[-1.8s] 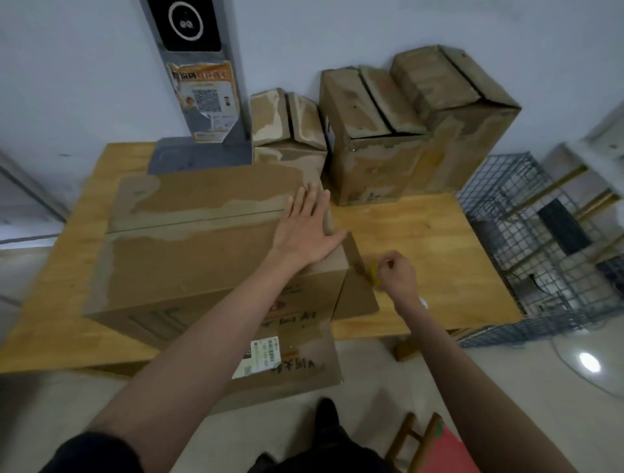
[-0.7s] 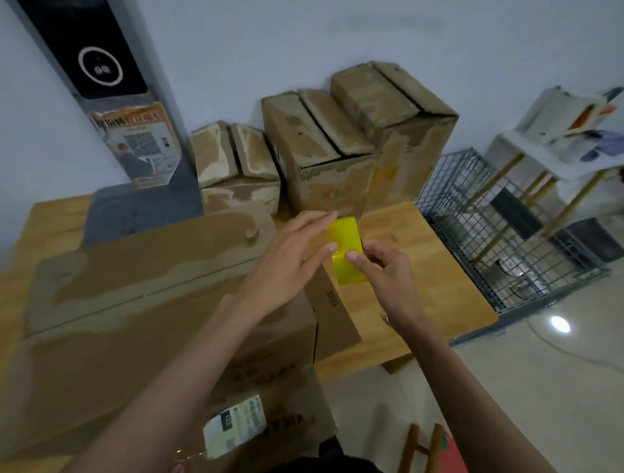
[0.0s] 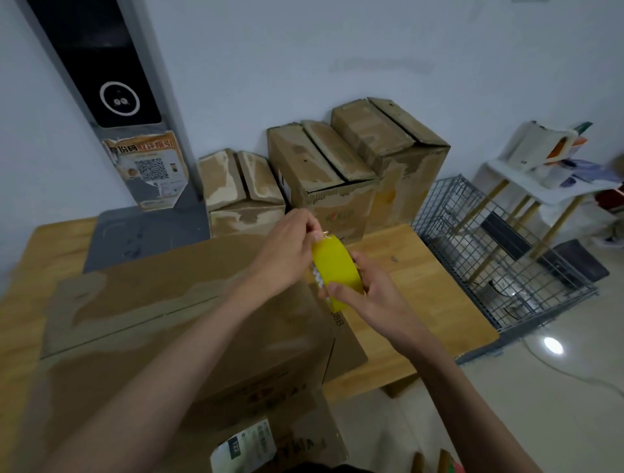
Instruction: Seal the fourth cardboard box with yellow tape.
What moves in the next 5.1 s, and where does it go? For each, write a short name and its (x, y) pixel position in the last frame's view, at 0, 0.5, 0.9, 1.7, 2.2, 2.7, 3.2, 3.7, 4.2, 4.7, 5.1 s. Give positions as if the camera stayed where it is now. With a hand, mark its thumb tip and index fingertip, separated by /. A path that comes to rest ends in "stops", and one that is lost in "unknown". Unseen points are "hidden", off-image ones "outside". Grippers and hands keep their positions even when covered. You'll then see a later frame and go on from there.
yellow tape roll: (336, 271) (348, 280) (342, 275) (318, 269) (309, 263) (311, 260) (325, 295) (322, 298) (324, 300) (355, 366) (349, 382)
left hand: (319, 230)/(319, 235) (317, 226)/(313, 230) (312, 217)/(306, 223) (278, 214)/(278, 215) (280, 222)/(278, 217) (271, 232)/(280, 219) (270, 226)/(282, 218) (290, 241)/(284, 217) (296, 256)/(294, 233) (297, 259)/(295, 235) (296, 263)/(295, 237)
right hand: (324, 281)/(328, 262) (332, 263)/(337, 267) (349, 264)/(342, 276) (310, 239)/(313, 256) (286, 232)/(298, 248) (310, 248)/(303, 259) (320, 262)/(315, 284) (316, 271)/(312, 282) (328, 274)/(320, 286) (348, 315)/(351, 346) (344, 337)/(344, 359)

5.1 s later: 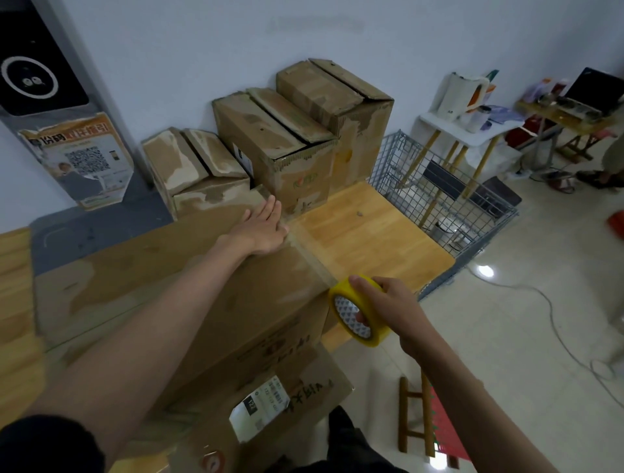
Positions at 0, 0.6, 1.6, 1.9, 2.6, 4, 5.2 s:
yellow tape roll: (360, 310) (352, 300) (353, 307) (353, 307) (353, 307) (362, 310) (362, 312)
small white box cutter: hidden (386, 282) (386, 282) (376, 284) (373, 251) (352, 277) hidden
left hand: (285, 224)/(277, 201) (293, 220)/(276, 199) (315, 243)/(290, 219) (316, 241)/(290, 218) (344, 292)/(338, 306) (369, 291)/(351, 320) (366, 293)/(356, 320)
right hand: (350, 273)/(351, 293) (350, 266)/(346, 282) (367, 271)/(363, 279) (382, 285)/(380, 281) (365, 258)/(360, 249) (352, 282)/(344, 281) (354, 268)/(348, 269)

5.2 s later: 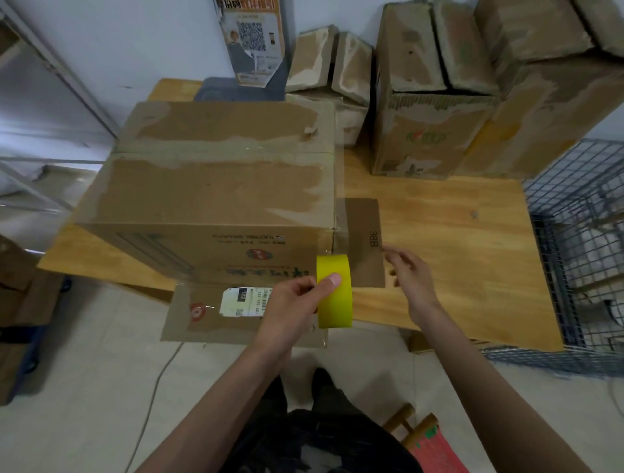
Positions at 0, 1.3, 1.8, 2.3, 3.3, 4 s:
yellow tape roll: (333, 291) (356, 303) (388, 298) (413, 313) (402, 276) (416, 273)
left hand: (338, 272)/(327, 295) (349, 286)/(338, 277) (383, 263)/(379, 266) (417, 228)/(416, 222) (407, 237)/(405, 241) (412, 241)/(413, 231)
right hand: (386, 253)/(380, 250) (353, 278)/(351, 275) (390, 288)/(434, 246) (415, 302)/(431, 280) (401, 273)/(423, 247) (414, 264)/(418, 258)

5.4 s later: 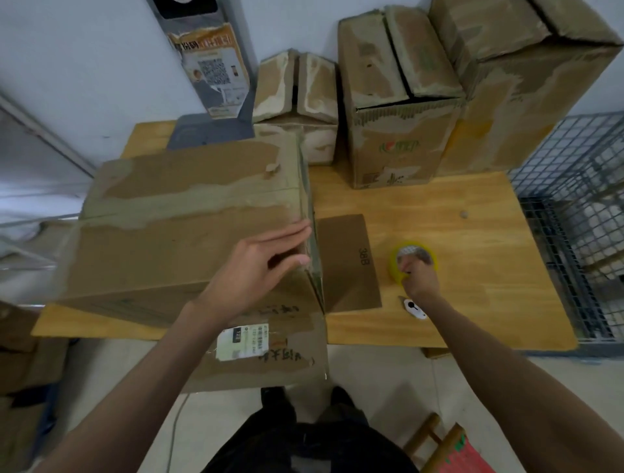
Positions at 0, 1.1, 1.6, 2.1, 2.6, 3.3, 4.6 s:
yellow tape roll: (412, 263) (383, 256) (383, 256) (383, 256) (383, 256) (383, 256) (407, 263)
left hand: (307, 258)/(309, 226) (292, 271)/(300, 254) (292, 270)/(298, 253) (294, 251)/(313, 248) (297, 176)/(304, 177) (303, 131)/(302, 145) (318, 263)/(329, 257)
right hand: (412, 279)/(401, 272) (304, 270)/(310, 265) (320, 262)/(327, 262) (298, 252)/(304, 266) (300, 249)/(304, 266) (302, 246)/(310, 242) (406, 279)/(408, 261)

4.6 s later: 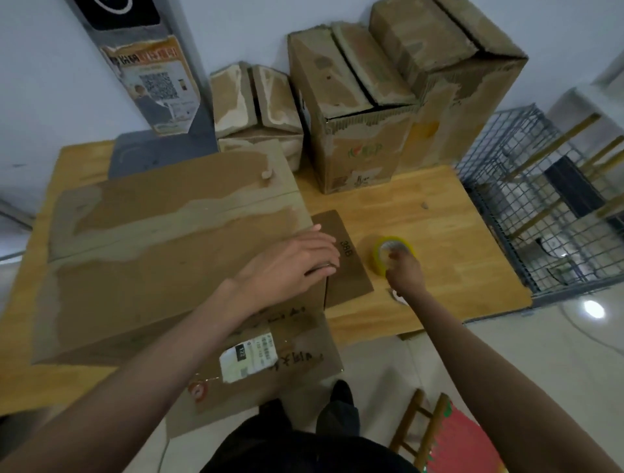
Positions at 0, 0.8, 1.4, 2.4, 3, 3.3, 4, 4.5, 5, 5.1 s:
yellow tape roll: (393, 257) (394, 226) (148, 353) (83, 320) outside (11, 315) outside outside stops
left hand: (334, 270)/(341, 264) (335, 225)/(342, 203) (101, 347)/(123, 318) (23, 262)/outside (2, 192)/outside (24, 175)/(19, 164) (69, 195)/(70, 178) (47, 218)/(68, 196) (42, 234)/(57, 213) (44, 242)/(59, 222)
right hand: (396, 272)/(392, 255) (400, 246)/(402, 239) (151, 374)/(153, 367) (44, 284)/(72, 308) outside outside/(10, 305) outside outside outside outside

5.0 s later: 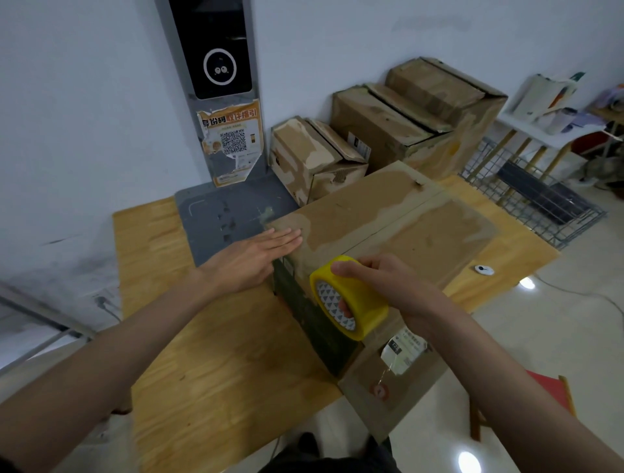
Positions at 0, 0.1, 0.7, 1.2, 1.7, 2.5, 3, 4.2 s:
yellow tape roll: (348, 297) (346, 298) (380, 340) (405, 390) (388, 383) (418, 346) (431, 339) (431, 339)
small white box cutter: (484, 270) (484, 270) (484, 270) (484, 270) (484, 270) (484, 270) (484, 270) (471, 260)
left hand: (269, 260)/(300, 233) (274, 266)/(305, 240) (283, 283)/(307, 247) (280, 281)/(308, 248) (303, 285)/(309, 246) (411, 267)/(363, 236) (409, 257)/(361, 239) (397, 289)/(373, 296)
right hand: (331, 262)/(335, 281) (335, 272)/(334, 283) (371, 310)/(365, 325) (391, 344)/(405, 374) (388, 357)/(377, 363) (417, 320)/(407, 331) (482, 280)/(478, 272) (481, 264)/(476, 256)

